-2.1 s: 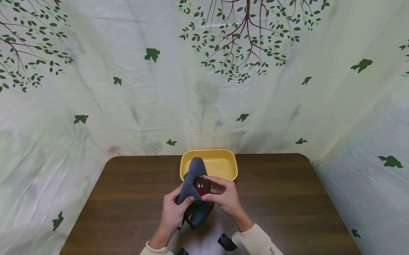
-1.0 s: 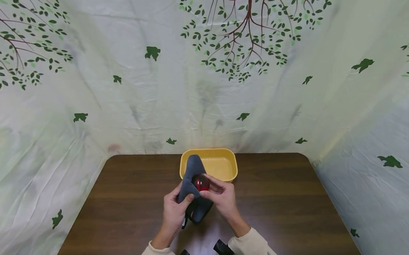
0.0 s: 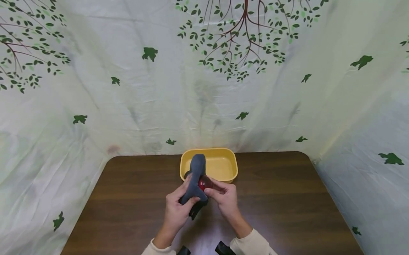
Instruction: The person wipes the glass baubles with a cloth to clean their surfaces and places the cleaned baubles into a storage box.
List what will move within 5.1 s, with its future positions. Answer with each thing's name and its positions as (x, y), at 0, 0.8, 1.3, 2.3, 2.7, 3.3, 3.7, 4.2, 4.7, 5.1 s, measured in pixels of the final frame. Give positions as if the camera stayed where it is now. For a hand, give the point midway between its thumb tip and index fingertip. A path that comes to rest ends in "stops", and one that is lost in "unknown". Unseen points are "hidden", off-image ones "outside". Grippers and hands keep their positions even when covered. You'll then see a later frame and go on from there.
dark gray cloth: (195, 186) (194, 194) (194, 188) (192, 190) (194, 187) (192, 191) (194, 185) (192, 191) (193, 189) (191, 193)

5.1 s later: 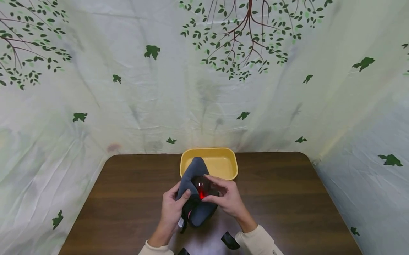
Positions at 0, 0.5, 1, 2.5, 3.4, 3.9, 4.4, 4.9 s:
red glass ball: (202, 187) (204, 187) (206, 187) (201, 183) (204, 185) (198, 179) stops
dark gray cloth: (192, 192) (194, 190) (197, 185) (192, 187) (194, 182) (189, 182) (189, 182) (190, 178)
left hand: (186, 183) (190, 188) (194, 188) (186, 182) (192, 185) (183, 177) stops
right hand: (198, 187) (200, 186) (201, 183) (197, 186) (198, 179) (193, 179) stops

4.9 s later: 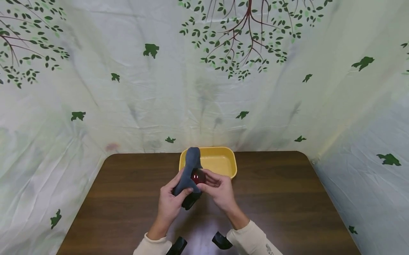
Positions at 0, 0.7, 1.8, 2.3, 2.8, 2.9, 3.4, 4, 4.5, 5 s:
red glass ball: (199, 178) (199, 180) (201, 182) (199, 182) (199, 183) (199, 182) (202, 186) (204, 183) (216, 171) (220, 168)
dark gray cloth: (189, 178) (189, 181) (191, 185) (190, 181) (191, 187) (191, 187) (192, 184) (187, 182) (165, 182) (157, 185)
left hand: (183, 178) (185, 179) (186, 182) (185, 181) (185, 181) (185, 182) (188, 184) (179, 180) (160, 179) (155, 185)
right hand: (192, 177) (194, 178) (195, 179) (195, 178) (194, 182) (195, 181) (195, 180) (199, 179) (212, 168) (214, 165)

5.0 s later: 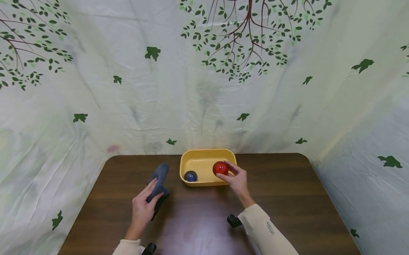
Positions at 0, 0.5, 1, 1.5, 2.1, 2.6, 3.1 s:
red glass ball: (220, 169) (221, 169) (218, 171) (205, 176) stops
dark gray cloth: (158, 187) (163, 188) (165, 190) (163, 193) (166, 203) stops
left hand: (156, 186) (160, 193) (163, 196) (163, 197) (172, 204) (176, 207) (175, 209)

